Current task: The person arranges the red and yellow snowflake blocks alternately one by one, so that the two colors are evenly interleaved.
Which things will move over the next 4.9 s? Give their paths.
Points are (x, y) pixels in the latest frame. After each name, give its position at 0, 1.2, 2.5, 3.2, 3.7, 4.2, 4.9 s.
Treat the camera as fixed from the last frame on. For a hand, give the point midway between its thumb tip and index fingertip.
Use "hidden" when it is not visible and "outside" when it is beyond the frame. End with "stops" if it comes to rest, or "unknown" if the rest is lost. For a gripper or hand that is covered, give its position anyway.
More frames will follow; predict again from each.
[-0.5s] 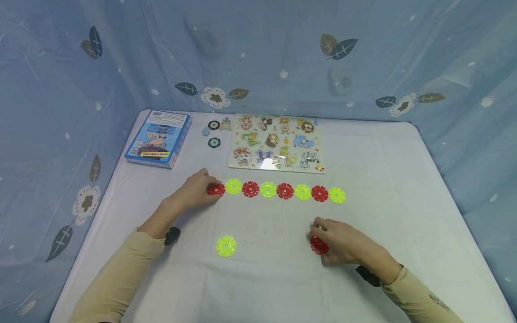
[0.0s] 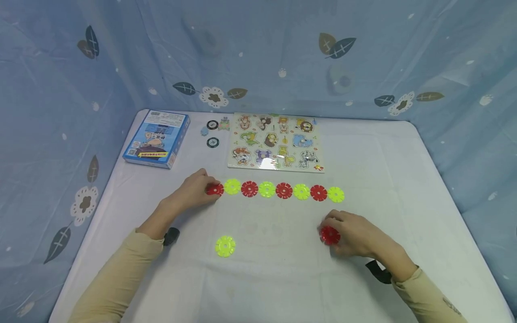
red snowflake block: (330, 235) (354, 195) stops
yellow snowflake block: (225, 246) (225, 246) (225, 246) (225, 246) (224, 251) (229, 256) (267, 239)
right hand: (330, 243) (355, 200) (307, 213) (249, 242) (227, 260) (230, 259) (267, 243)

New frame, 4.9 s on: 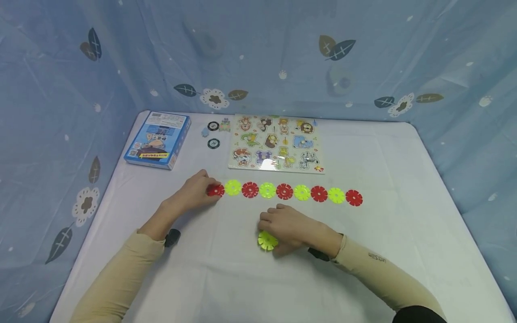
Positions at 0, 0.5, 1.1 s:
yellow snowflake block: (267, 240) (325, 218) (373, 199)
right hand: (268, 244) (327, 223) (376, 203)

